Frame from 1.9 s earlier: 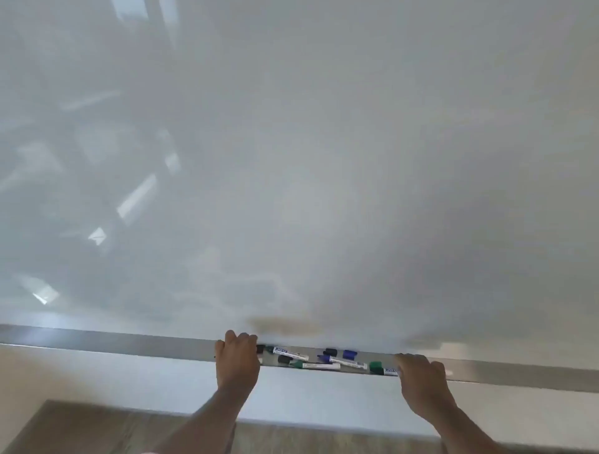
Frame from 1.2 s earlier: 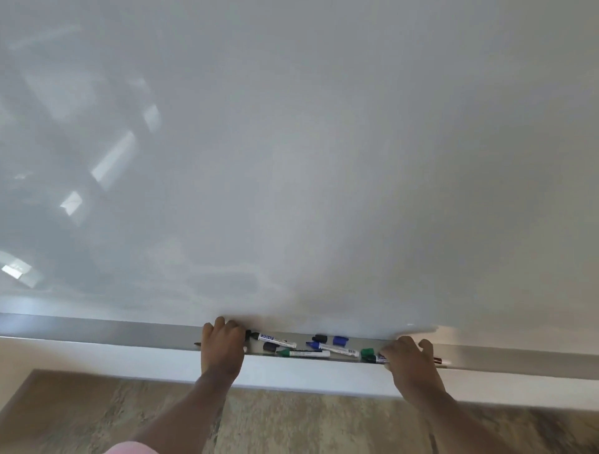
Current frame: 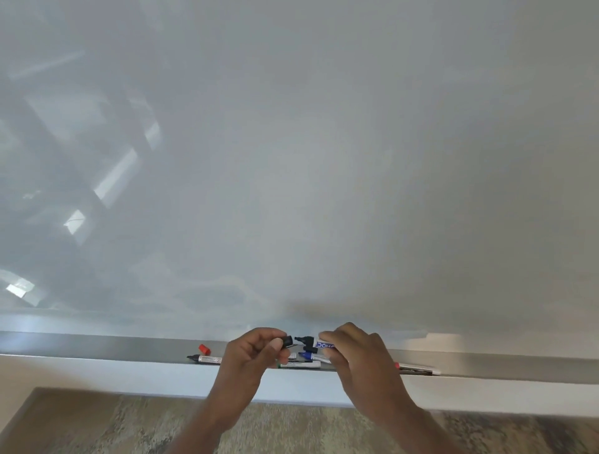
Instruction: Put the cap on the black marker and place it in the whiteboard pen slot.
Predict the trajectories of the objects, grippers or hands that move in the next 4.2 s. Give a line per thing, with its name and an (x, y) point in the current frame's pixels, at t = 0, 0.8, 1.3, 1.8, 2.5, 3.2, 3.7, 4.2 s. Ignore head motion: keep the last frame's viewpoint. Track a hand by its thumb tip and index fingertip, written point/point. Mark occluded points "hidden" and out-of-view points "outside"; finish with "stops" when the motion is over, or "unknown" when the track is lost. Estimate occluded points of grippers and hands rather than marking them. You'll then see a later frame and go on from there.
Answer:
black marker with white barrel: (321, 344) (316, 359) (281, 345) (166, 353) (167, 358) stops
black marker cap: (285, 342) (294, 355) (256, 335) (134, 353) (134, 355) (139, 356) stops
black marker with white barrel: (209, 359) (209, 359) (209, 359) (209, 359) (209, 359) (195, 357) (280, 337) (368, 350)
left hand: (280, 339)/(284, 336) (283, 352)/(286, 343) (257, 339)/(254, 326) (141, 351)/(136, 353) (144, 353)/(137, 357) (128, 353)/(126, 350) (222, 346)/(228, 339) (300, 348)/(305, 356)
right hand: (329, 348)/(319, 338) (317, 366)/(309, 359) (287, 352)/(275, 342) (269, 370)/(264, 355) (225, 358)/(224, 358) (221, 360)/(214, 357) (299, 353)/(290, 342) (379, 368)/(374, 355)

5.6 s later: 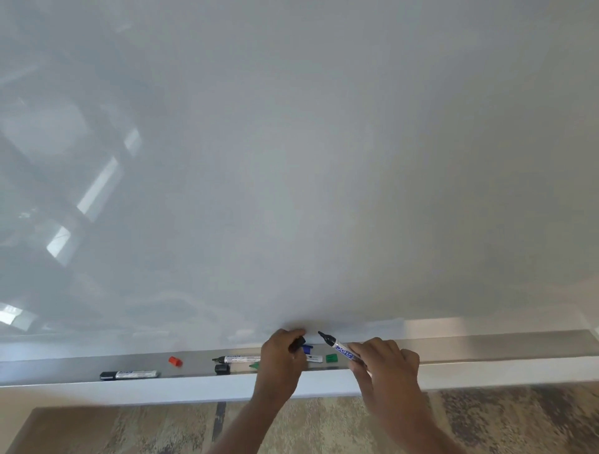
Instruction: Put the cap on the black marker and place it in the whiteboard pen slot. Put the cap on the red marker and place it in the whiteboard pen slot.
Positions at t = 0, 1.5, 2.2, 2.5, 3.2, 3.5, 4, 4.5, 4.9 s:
black marker with white barrel: (345, 351) (272, 354) (251, 359) (216, 369) (133, 366) stops
black marker cap: (297, 344) (259, 327) (240, 347) hidden hidden hidden hidden (114, 367) (114, 367)
red marker cap: (175, 361) (175, 361) (175, 361) (175, 361) (175, 361) (175, 361) (175, 361) (183, 360) (190, 360)
left hand: (296, 352)/(307, 339) (254, 327)/(251, 300) (220, 337)/(237, 329) (202, 371)/(210, 360) (88, 382)/(110, 374) (88, 384)/(114, 372) (111, 379)/(132, 374) (150, 389)/(162, 384) (182, 366)/(186, 365)
right hand: (354, 366)/(348, 353) (268, 359)/(260, 351) (249, 363)/(239, 358) (216, 372)/(206, 365) (216, 378)/(209, 367) (233, 377)/(225, 366) (275, 361)/(264, 353) (314, 366)/(305, 356) (367, 362)/(356, 355)

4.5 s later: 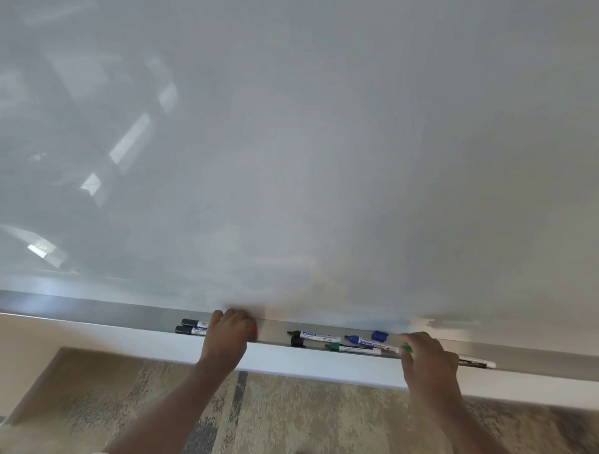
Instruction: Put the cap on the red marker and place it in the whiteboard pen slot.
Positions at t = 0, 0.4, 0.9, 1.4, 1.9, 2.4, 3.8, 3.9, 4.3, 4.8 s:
red marker: (472, 362) (472, 362) (462, 361) (459, 356) (442, 332) (434, 345) (294, 331) (275, 325) (267, 334) (266, 339)
red marker cap: (259, 327) (266, 328) (316, 331) (362, 330) (399, 323) (403, 342) hidden hidden hidden hidden
left hand: (229, 350)/(242, 347) (265, 333)/(270, 333) (318, 338)/(324, 333) (365, 335)/(368, 330) (402, 324)/(406, 318) (405, 342)/(416, 334) (275, 340)/(283, 335) (255, 340)/(262, 335) (237, 350)/(249, 343) (222, 354)/(242, 344)
right hand: (408, 355)/(399, 344) (459, 360)/(447, 351) (466, 364)/(464, 359) (465, 360)/(459, 354) (451, 343)/(436, 326) (446, 352)/(432, 335) (349, 343)/(348, 333) (357, 342)/(354, 333) (368, 346)/(365, 337) (355, 341)/(352, 350)

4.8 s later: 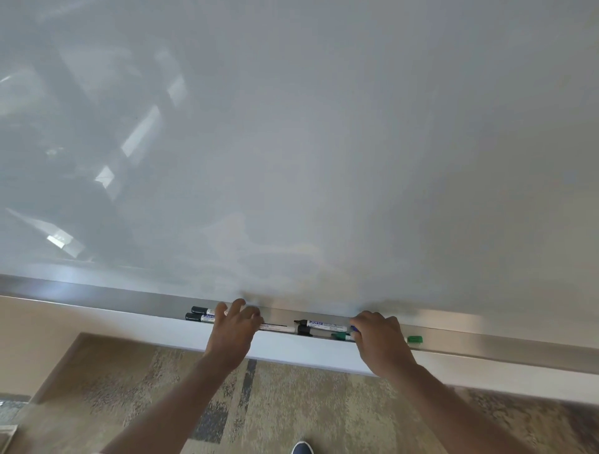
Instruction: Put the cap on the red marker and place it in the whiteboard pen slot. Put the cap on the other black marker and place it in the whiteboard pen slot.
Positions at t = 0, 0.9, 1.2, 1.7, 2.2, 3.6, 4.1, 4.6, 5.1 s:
black marker with white barrel: (326, 326) (329, 310) (360, 307) (395, 316) (418, 329) (432, 332) (392, 327) (322, 317) (277, 319)
black marker cap: (303, 330) (303, 330) (309, 333) (333, 316) (364, 308) (406, 325) hidden hidden hidden
left hand: (230, 341)/(249, 332) (289, 331)/(292, 330) (307, 342)/(305, 335) (330, 316)/(340, 317) (359, 308)/(375, 303) (401, 328)/(412, 319) (391, 327)/(396, 318) (301, 322)/(311, 311) (245, 326)/(261, 326)
right hand: (360, 330)/(357, 338) (354, 323)/(340, 318) (377, 324)/(368, 311) (402, 329)/(394, 316) (430, 339)/(417, 327) (460, 346)/(448, 334) (412, 340)/(401, 326) (364, 337)/(363, 313) (375, 338)/(372, 327)

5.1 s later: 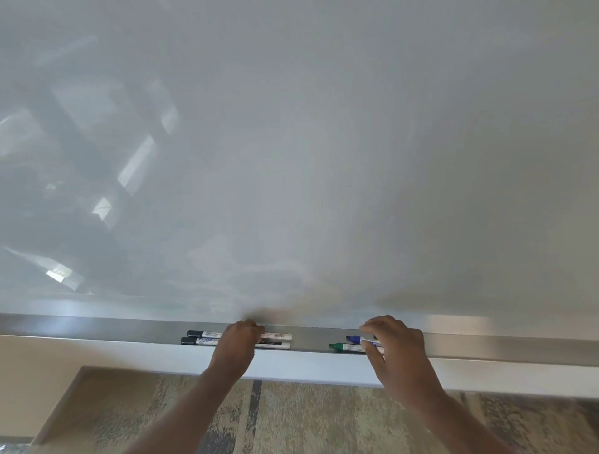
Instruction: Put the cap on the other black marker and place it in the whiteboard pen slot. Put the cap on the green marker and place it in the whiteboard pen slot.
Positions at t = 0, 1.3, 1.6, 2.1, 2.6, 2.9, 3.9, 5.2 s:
black marker with white barrel: (273, 336) (260, 336) stops
green marker: (352, 347) (352, 347) (349, 352) (453, 339) (504, 349) (507, 343) (449, 346) (355, 341)
green marker cap: (413, 346) (413, 346) (413, 346) (413, 346) (433, 340) (447, 336) (428, 342) hidden
left hand: (241, 346)/(256, 345) (302, 340)/(309, 341) (306, 340)/(315, 331) (387, 347)/(395, 347) (407, 345)/(416, 344) (441, 338)/(454, 340) (419, 340)/(438, 335) (333, 350)/(339, 340)
right hand: (365, 348)/(362, 337) (368, 358)/(358, 350) (363, 358)/(362, 349) (464, 348)/(464, 346) (524, 354)/(518, 351) (523, 348)/(524, 335) (467, 360)/(460, 347) (369, 351)/(365, 335)

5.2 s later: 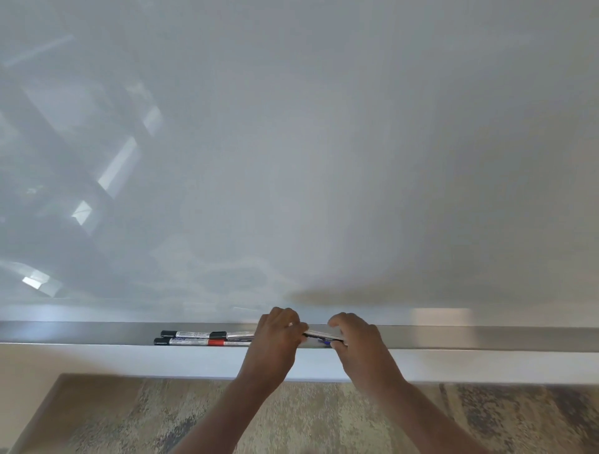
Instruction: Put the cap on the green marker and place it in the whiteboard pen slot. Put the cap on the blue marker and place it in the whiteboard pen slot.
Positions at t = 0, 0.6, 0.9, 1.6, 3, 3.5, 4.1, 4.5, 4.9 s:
green marker: (321, 334) (291, 344) (292, 343) stops
blue marker: (326, 342) (326, 342) (326, 342) (347, 343) (426, 323) (416, 305) (392, 315) (381, 319) (331, 311)
blue marker cap: (352, 328) (352, 328) (352, 328) (352, 328) (371, 325) (369, 302) (355, 312) (352, 316) (309, 306)
left hand: (300, 344)/(306, 334) (269, 354)/(275, 350) (270, 353)/(275, 345) (285, 357)/(287, 337) (368, 328)/(377, 325) (362, 304)/(368, 295) (348, 314)/(358, 301) (345, 314)/(352, 303) (297, 302)/(300, 297)
right hand: (333, 344)/(328, 328) (353, 343)/(350, 330) (347, 348)/(346, 333) (371, 355)/(356, 341) (441, 336)/(428, 318) (435, 324)/(421, 301) (420, 337)/(398, 308) (399, 335)/(384, 316) (345, 323)/(342, 316)

